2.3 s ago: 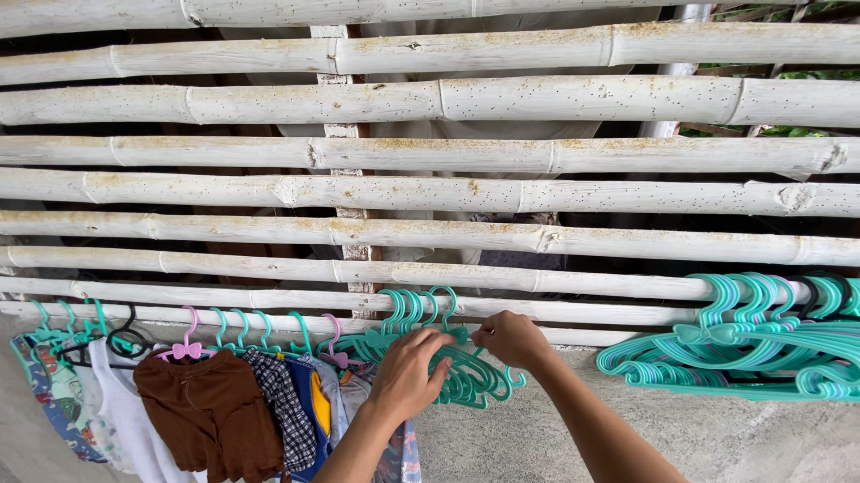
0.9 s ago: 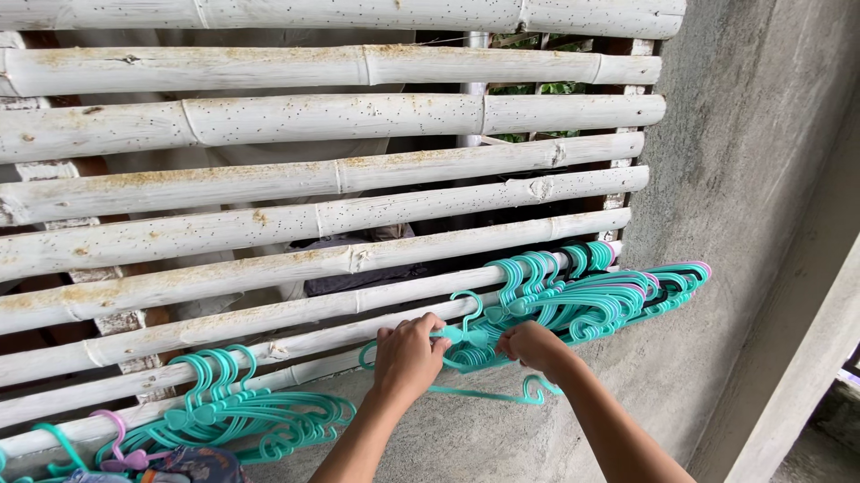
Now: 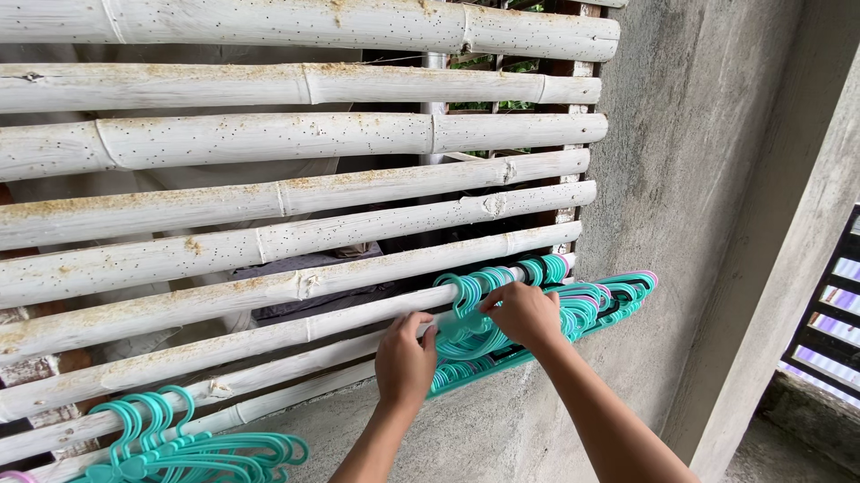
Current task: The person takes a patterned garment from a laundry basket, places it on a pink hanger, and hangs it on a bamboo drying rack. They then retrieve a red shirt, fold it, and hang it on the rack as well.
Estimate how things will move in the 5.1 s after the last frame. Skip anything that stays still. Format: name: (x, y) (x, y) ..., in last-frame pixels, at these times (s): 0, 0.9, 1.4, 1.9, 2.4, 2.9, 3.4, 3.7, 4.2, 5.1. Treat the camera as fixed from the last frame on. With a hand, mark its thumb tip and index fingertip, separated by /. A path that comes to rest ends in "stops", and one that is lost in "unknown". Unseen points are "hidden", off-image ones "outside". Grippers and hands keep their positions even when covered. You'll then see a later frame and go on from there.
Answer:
teal plastic hanger: (460, 335) (509, 319) (509, 324) hidden hidden hidden hidden hidden hidden hidden
large bunch of teal hangers: (564, 309) (563, 295) (570, 301) (430, 421) stops
pair of teal hangers: (175, 459) (175, 459) (175, 459) (175, 459) (175, 459) outside outside outside outside outside
left hand: (434, 327)/(429, 316) (500, 295)/(487, 262) (498, 300)/(488, 263) (463, 312)/(463, 287) (247, 384)/(253, 371) (123, 473)/(120, 461) (163, 466)/(154, 453) (177, 450)/(114, 456) (190, 454)/(168, 458) (194, 435)/(176, 444)
right hand: (486, 312)/(481, 312) (533, 298)/(526, 301) (533, 305)/(526, 298) (474, 305)/(471, 292) (276, 396)/(273, 397) (204, 451)/(206, 448) (237, 433)/(239, 436) (227, 475)/(239, 452) (244, 459)/(242, 448) (248, 432)/(250, 447)

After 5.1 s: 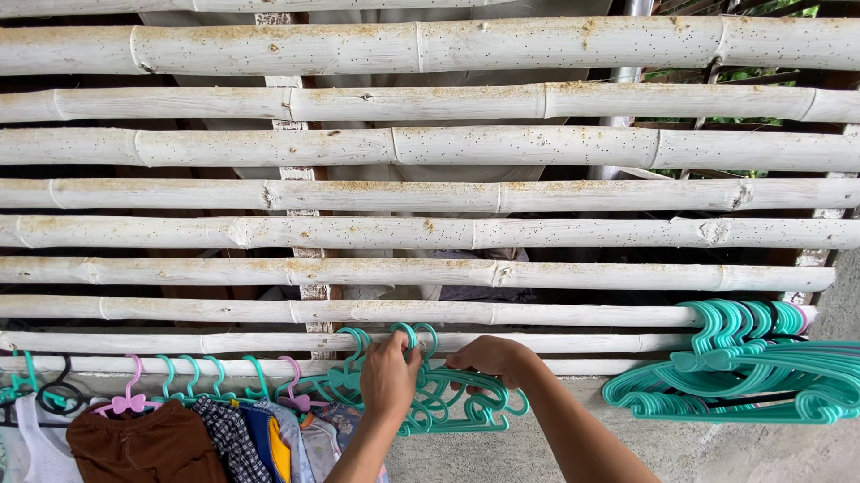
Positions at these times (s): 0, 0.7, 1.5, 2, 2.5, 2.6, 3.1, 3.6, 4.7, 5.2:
pair of teal hangers: (430, 386) (461, 396) (486, 393) (511, 387) (523, 387) (529, 387) (550, 388) (577, 389) (669, 392) (680, 391)
teal plastic hanger: (403, 384) (436, 390) (438, 389) (453, 390) (457, 372) stops
left hand: (418, 348)/(407, 350) (450, 352)/(437, 346) (446, 373)/(440, 354) (477, 394)/(490, 383) (498, 363)/(495, 354) (510, 359)/(508, 353) (539, 367)/(546, 346) (573, 365)/(575, 345) (656, 362)/(659, 332) (656, 361)/(651, 323)
right hand: (450, 361)/(448, 374) (478, 382)/(481, 385) (520, 382)/(518, 379) (545, 366)/(547, 372) (560, 371)/(560, 375) (562, 373)/(558, 372) (566, 381)/(565, 372) (574, 381)/(587, 375) (667, 367)/(686, 365) (678, 369)/(688, 364)

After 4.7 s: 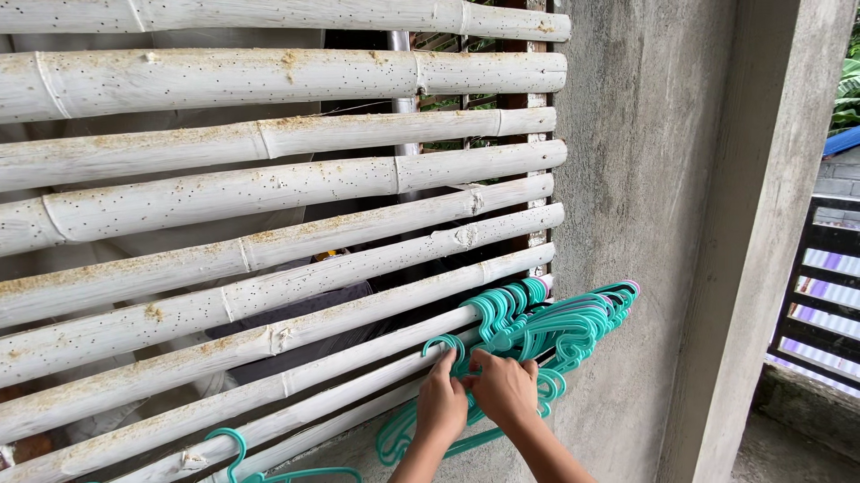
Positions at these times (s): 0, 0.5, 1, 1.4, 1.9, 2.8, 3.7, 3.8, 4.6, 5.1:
pair of teal hangers: (468, 405) (476, 401) (460, 404) (445, 410) (445, 408) (439, 415) (460, 412) (460, 412) (460, 412) (466, 408)
teal plastic hanger: (249, 476) (249, 476) (249, 476) (249, 476) (249, 476) (249, 476) (249, 476) (249, 476) outside (372, 453)
pair of teal hangers: outside outside outside outside outside outside outside outside outside (360, 460)
left hand: (455, 378)/(451, 349) (454, 378)/(442, 344) (426, 387)/(429, 346) (415, 381)/(419, 345) (425, 351)/(414, 346) (418, 344)/(417, 348) (184, 466)/(126, 469) outside outside (393, 422)/(350, 411)
right hand: (463, 380)/(476, 371) (471, 378)/(477, 370) (470, 376)/(466, 376) (455, 373)/(449, 371) (456, 376)/(450, 379) (450, 379)/(446, 341) (349, 432)/(350, 433) (322, 468)/(323, 459) (314, 462)/(308, 455) (418, 405)/(410, 402)

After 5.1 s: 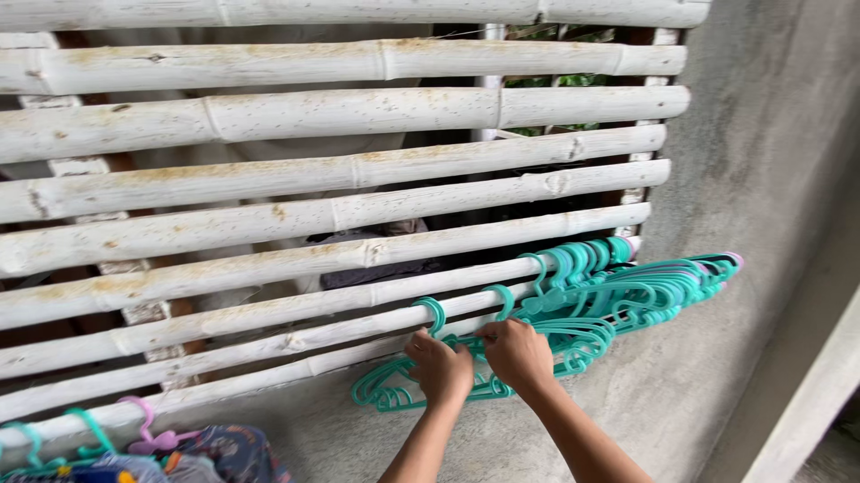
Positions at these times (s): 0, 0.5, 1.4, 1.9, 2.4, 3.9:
pair of teal hangers: (531, 349) (542, 327) (527, 340) hidden hidden hidden
teal plastic hanger: (443, 368) (528, 330) hidden hidden hidden hidden
pair of teal hangers: (433, 370) (519, 336) (518, 349) hidden hidden hidden
left hand: (461, 348)/(422, 331) (532, 337)/(494, 303) (232, 440)/(285, 415) outside unknown
right hand: (487, 337)/(478, 333) (565, 310)/(559, 301) (327, 418)/(306, 412) outside outside outside

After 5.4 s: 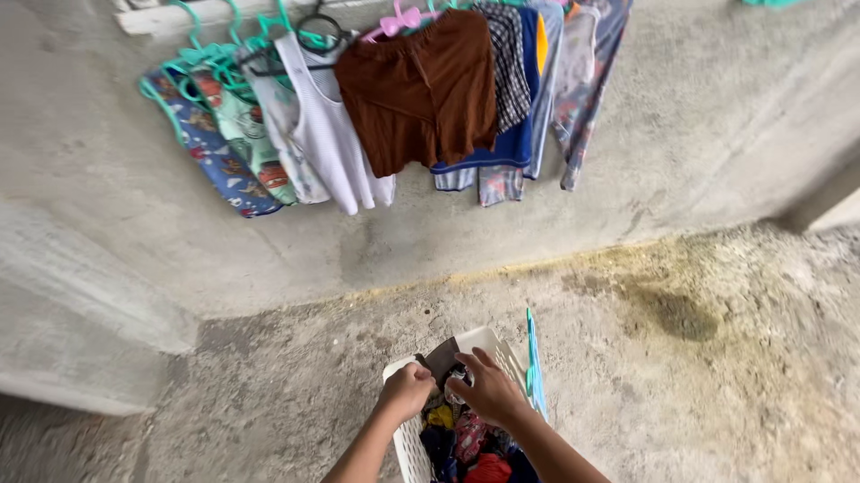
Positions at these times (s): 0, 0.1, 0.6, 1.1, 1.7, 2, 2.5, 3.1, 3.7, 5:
red printed shirt: (488, 470) (488, 470) (488, 470) outside (454, 467) outside hidden hidden (857, 321) outside
left hand: (433, 384)/(425, 382) (433, 381)/(425, 378) (453, 423)/(448, 416) (464, 418)/(462, 413) (450, 445)/(450, 409) (447, 412)/(441, 390) outside/(420, 412) (392, 314)/(435, 324) (498, 246)/(566, 183) outside
right hand: (448, 383)/(462, 356) (448, 384)/(463, 360) (474, 460)/(470, 438) outside/(488, 478) (454, 420)/(460, 408) (458, 425)/(464, 393) (510, 351)/(496, 332) (577, 398)/(576, 359) (732, 232)/(753, 216) outside

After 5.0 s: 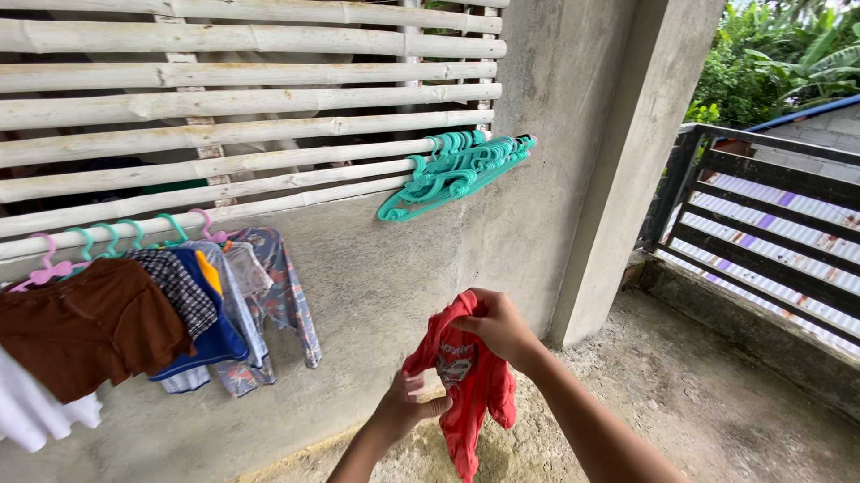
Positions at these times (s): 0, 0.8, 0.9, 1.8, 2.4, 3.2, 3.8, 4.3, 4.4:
red printed shirt: (466, 376) (471, 301) (462, 299) (474, 247) (475, 236) (485, 260) (474, 254) (475, 258) (472, 246)
left hand: (451, 395)/(412, 365) (466, 262)/(468, 265) (466, 253)/(464, 255) (445, 236)/(433, 236) (449, 231)/(447, 236) (428, 241)/(423, 245) (435, 241)/(428, 236) (477, 216)/(470, 215) (478, 218)/(465, 204)
right hand: (455, 323)/(457, 319) (489, 285)/(491, 321) (486, 283)/(489, 327) (510, 216)/(505, 225) (499, 220)/(505, 203) (506, 214)/(508, 208) (517, 239)/(513, 236) (473, 227)/(468, 220) (472, 213)/(470, 212)

